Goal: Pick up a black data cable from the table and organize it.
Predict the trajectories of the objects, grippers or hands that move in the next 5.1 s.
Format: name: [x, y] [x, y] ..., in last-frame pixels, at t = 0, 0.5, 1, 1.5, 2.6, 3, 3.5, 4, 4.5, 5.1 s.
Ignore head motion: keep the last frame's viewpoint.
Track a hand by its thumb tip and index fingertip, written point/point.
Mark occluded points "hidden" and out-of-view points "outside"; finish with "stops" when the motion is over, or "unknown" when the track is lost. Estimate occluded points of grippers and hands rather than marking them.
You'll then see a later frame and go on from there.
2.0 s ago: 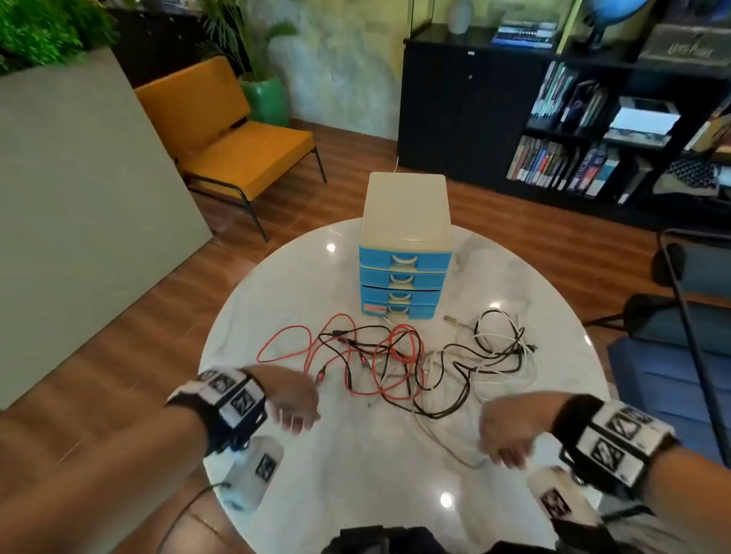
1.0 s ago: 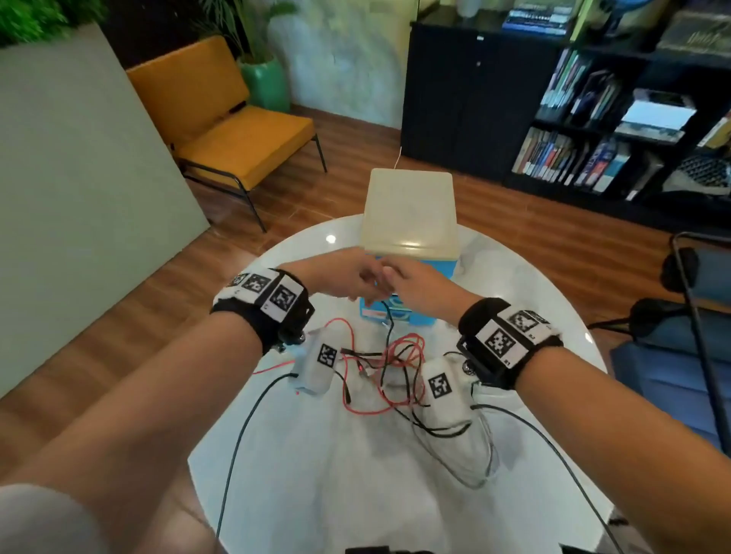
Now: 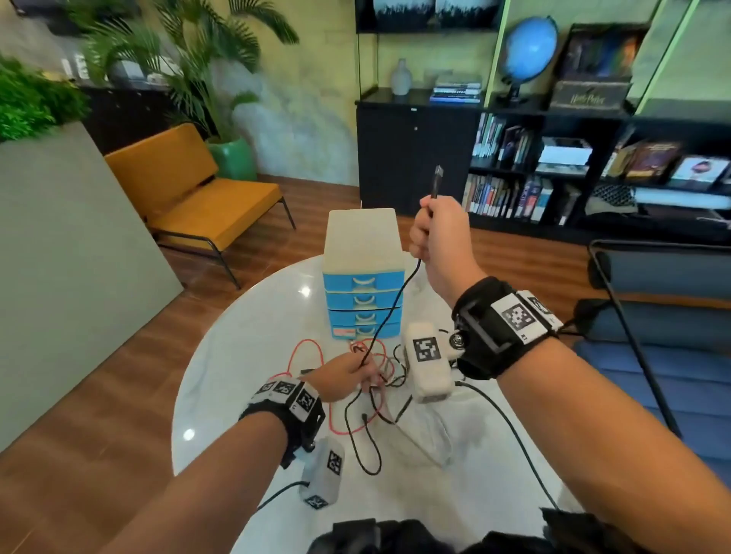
thin black data cable: [394, 303] [374, 274] [371, 265] [394, 259] [401, 244] [403, 240] [387, 277] [402, 246] [403, 282] [414, 277]
white data cable: hidden hidden hidden hidden [398, 356] [390, 358] [371, 353] [380, 349] [366, 362] [358, 364]
gray data cable: [428, 440] [403, 438] [394, 441] [400, 442] [398, 438] [398, 441] [391, 440] [419, 450] [421, 443] [416, 441]
thick black cable: [383, 400] [383, 399] [371, 409] [382, 408] [373, 410] [367, 411] [369, 411] [370, 418] [371, 415] [366, 413]
red data cable: [348, 388] [364, 359] [348, 360] [364, 373] [368, 355] [361, 366] [343, 349] [355, 371] [344, 371] [333, 378]
left hand: [375, 366]/[371, 382] [379, 302]/[380, 317] [374, 286]/[375, 308] [371, 346]/[377, 363] [383, 304]/[382, 323] [378, 318]/[377, 336] [376, 290]/[378, 300] [370, 330]/[372, 338] [379, 303]/[377, 313] [365, 301]/[359, 327]
right hand: [426, 209]/[426, 207] [394, 243]/[396, 267] [372, 222]/[363, 246] [434, 171]/[427, 208] [421, 216]/[417, 233] [415, 208]/[422, 226] [369, 268]/[375, 288] [397, 229]/[393, 240] [387, 263]/[401, 281] [392, 261]/[399, 279]

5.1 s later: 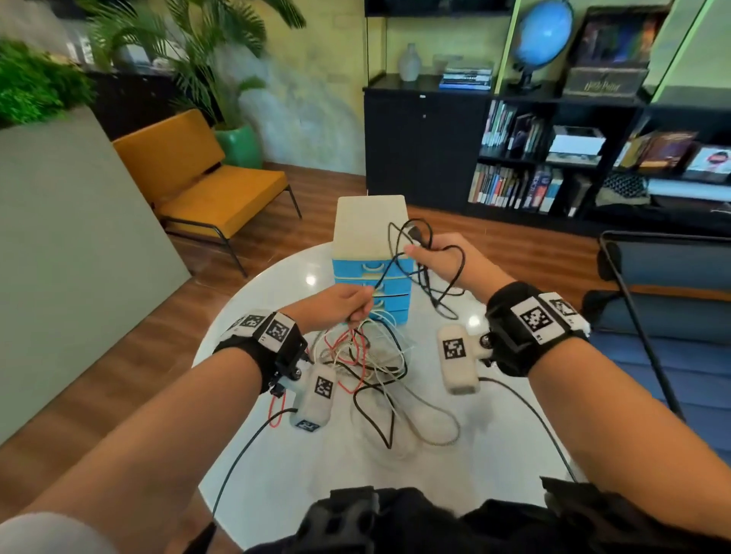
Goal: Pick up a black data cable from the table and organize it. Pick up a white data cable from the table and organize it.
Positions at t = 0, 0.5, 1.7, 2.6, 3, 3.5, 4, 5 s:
thin black data cable: [425, 263] [461, 243] [437, 315] [414, 287] [433, 284] [433, 291] [422, 297] [426, 313]
white data cable: [368, 348] [363, 345] [375, 331] [379, 310] [396, 307] [373, 274] [391, 262] [426, 232]
red data cable: [345, 360] [343, 356] [348, 348] [359, 337] [350, 364] [350, 353] [352, 352] [355, 339]
left hand: [375, 286]/[370, 311] [328, 323]/[328, 327] [362, 277]/[368, 285] [396, 252]/[395, 281] [362, 343]/[364, 352] [360, 290]/[357, 310] [381, 294]/[378, 311] [397, 258]/[397, 272]
right hand: [403, 246]/[410, 264] [455, 214]/[476, 208] [420, 275]/[431, 288] [402, 230]/[385, 237] [455, 197]/[449, 199] [409, 218]/[411, 233] [399, 219]/[390, 242] [384, 236]/[392, 262]

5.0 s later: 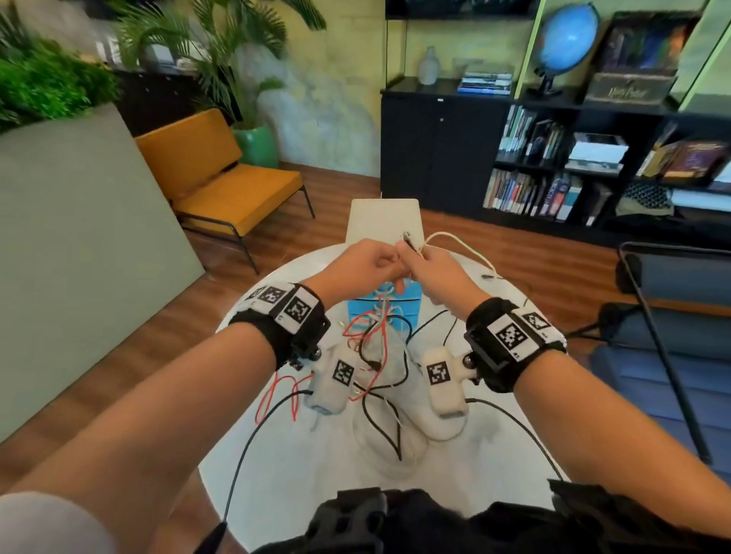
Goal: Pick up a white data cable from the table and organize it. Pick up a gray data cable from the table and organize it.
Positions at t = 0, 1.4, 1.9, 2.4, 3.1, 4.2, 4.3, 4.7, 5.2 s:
thin black data cable: [436, 320] [445, 337] [450, 333] [444, 338] [446, 332] [429, 309] [430, 307] [437, 308] [427, 338]
white data cable: [440, 238] [403, 311] [407, 321] [393, 342] [398, 332] [415, 279] [408, 287] [431, 293] [381, 308]
gray data cable: [434, 425] [423, 418] [423, 409] [428, 409] [428, 409] [427, 412] [421, 401] [415, 401] [411, 401]
thick black cable: [385, 400] [381, 402] [387, 395] [383, 398] [383, 398] [377, 404] [375, 405] [369, 403] [368, 395]
red data cable: [363, 343] [363, 360] [365, 353] [360, 357] [365, 350] [359, 363] [351, 371] [344, 372] [358, 360]
left hand: [409, 263]/[408, 278] [394, 306]/[390, 306] [407, 306]/[403, 301] [360, 356]/[350, 365] [367, 339]/[363, 348] [396, 304]/[385, 325] [373, 320]/[364, 336] [352, 327]/[352, 343] [398, 267]/[392, 285]
right hand: [397, 241]/[404, 267] [403, 301]/[419, 316] [408, 313]/[425, 323] [456, 305]/[480, 303] [441, 267]/[438, 276] [448, 215]/[435, 233] [473, 202]/[461, 219] [492, 174]/[480, 199] [395, 255]/[399, 282]

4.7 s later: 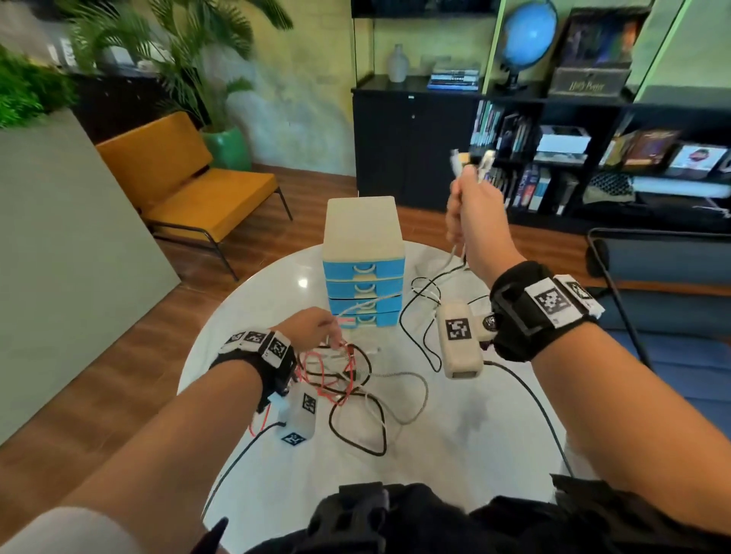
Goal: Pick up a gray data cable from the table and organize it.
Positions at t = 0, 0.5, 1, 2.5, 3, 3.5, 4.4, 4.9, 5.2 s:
thin black data cable: [417, 303] [409, 333] [409, 308] [418, 329] [414, 298] [419, 306] [425, 288] [435, 290] [435, 286]
white data cable: [411, 288] [363, 306] [382, 269] [347, 281] [390, 207] [422, 215] [363, 336] [364, 339] [369, 337]
gray data cable: [402, 396] [397, 397] [409, 400] [386, 370] [375, 407] [383, 402] [372, 413] [378, 404] [372, 404]
thick black cable: [356, 402] [354, 394] [360, 396] [362, 355] [364, 367] [362, 372] [350, 380] [357, 385] [369, 377]
red data cable: [329, 372] [342, 360] [342, 365] [360, 372] [339, 380] [342, 379] [336, 380] [337, 371] [343, 369]
left hand: [335, 327]/[336, 343] [376, 265]/[372, 283] [366, 312]/[364, 328] [381, 284]/[378, 303] [367, 322]/[370, 339] [361, 323]/[367, 336] [369, 325]/[364, 330] [374, 331]/[376, 323] [374, 324]/[377, 315]
right hand: [463, 168]/[452, 193] [373, 252]/[379, 279] [397, 216]/[395, 232] [373, 265]/[379, 274] [429, 189]/[431, 216] [454, 190]/[448, 206] [357, 305]/[374, 322] [367, 313]/[380, 322] [374, 314]/[388, 323]

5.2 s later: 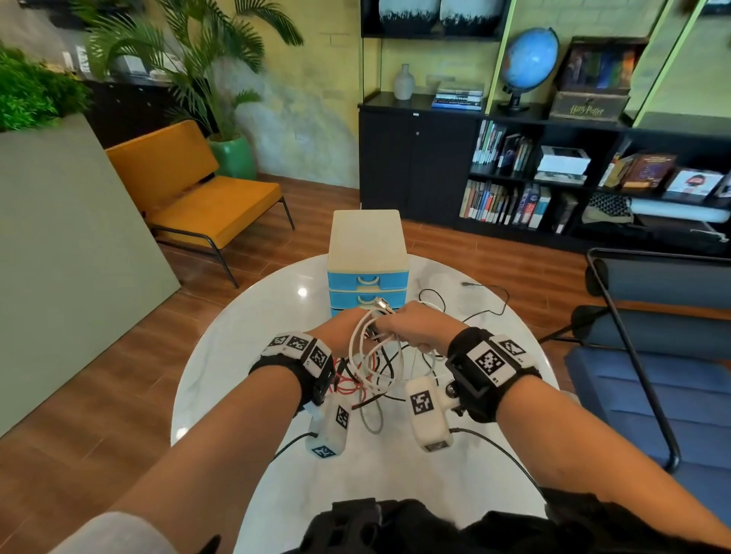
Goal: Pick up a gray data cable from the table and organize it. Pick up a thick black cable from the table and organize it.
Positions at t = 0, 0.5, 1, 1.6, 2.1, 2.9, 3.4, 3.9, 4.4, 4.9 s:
thin black data cable: [440, 299] [408, 346] [423, 345] [408, 350] [406, 352] [411, 350] [406, 348] [435, 316] [402, 326] [404, 339]
white data cable: [372, 348] [382, 306] [434, 272] [436, 316] [435, 337] [430, 342] [428, 346] [420, 310] [395, 321] [435, 318]
gray data cable: [372, 416] [363, 403] [345, 410] [344, 415] [358, 412] [331, 459] [329, 468] [336, 387] [385, 315] [389, 320]
thick black cable: [371, 388] [357, 359] [334, 367] [338, 363] [365, 361] [366, 405] [366, 405] [358, 436] [364, 451] [364, 443]
red data cable: [345, 379] [334, 377] [315, 382] [320, 378] [334, 369] [343, 392] [343, 392] [341, 418] [344, 420] [336, 419]
left hand: [377, 336]/[380, 327] [355, 360]/[353, 353] [327, 357]/[328, 354] [325, 354]/[309, 361] [331, 314]/[329, 332] [329, 352]/[328, 351] [336, 344]/[331, 347] [343, 339]/[351, 341] [378, 365]/[386, 371] [359, 380]/[360, 394]
right hand: [379, 325]/[392, 335] [397, 288]/[409, 302] [443, 249]/[454, 255] [434, 268]/[423, 283] [399, 289]/[397, 304] [412, 297]/[408, 314] [396, 299]/[400, 312] [366, 325]/[359, 338] [387, 267]/[367, 278] [438, 225]/[428, 237]

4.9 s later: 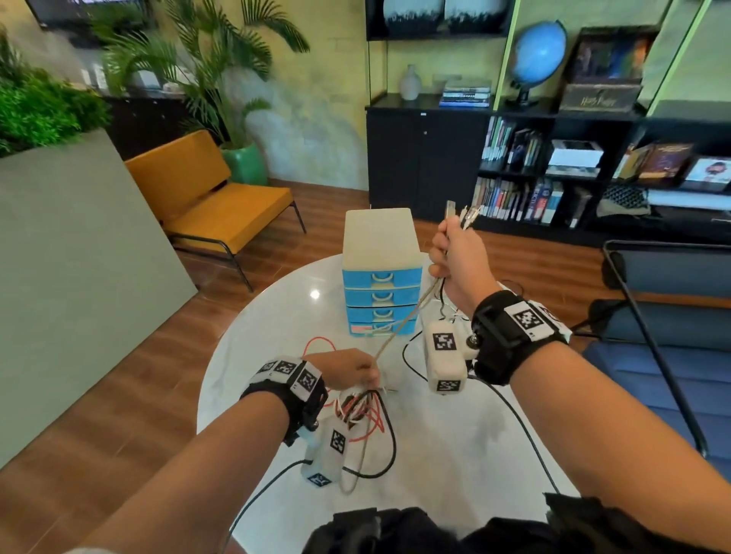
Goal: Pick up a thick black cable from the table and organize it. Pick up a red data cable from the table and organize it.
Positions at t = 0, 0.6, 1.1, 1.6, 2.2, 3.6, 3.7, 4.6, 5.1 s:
thin black data cable: [420, 331] [437, 334] [429, 326] [424, 308] [415, 334] [420, 339] [427, 333] [411, 359] [411, 353]
white data cable: [451, 311] hidden hidden [447, 297] hidden [438, 327] [440, 316] [443, 342] [430, 340]
gray data cable: [405, 314] [376, 293] [392, 286] [416, 264] [378, 269] [441, 266] [495, 253] [436, 335] [446, 328]
thick black cable: [385, 434] [372, 393] [378, 392] [370, 403] [370, 403] [370, 403] [370, 403] [373, 261] [353, 265]
red data cable: [356, 411] [353, 386] [357, 378] [356, 381] [356, 381] [356, 381] [356, 381] [363, 340] [341, 379]
left hand: [377, 374]/[379, 387] [384, 287]/[387, 302] [394, 316]/[389, 328] [365, 346]/[371, 356] [399, 283]/[400, 303] [377, 331]/[376, 334] [373, 340]/[375, 340] [350, 237]/[355, 246] [321, 277]/[323, 257]
right hand: [451, 220]/[442, 231] [381, 266]/[385, 267] [397, 245]/[398, 254] [451, 184]/[447, 196] [395, 266]/[395, 277] [445, 263]/[455, 271] [443, 265]/[468, 270] [390, 283]/[395, 316] [393, 294]/[397, 312]

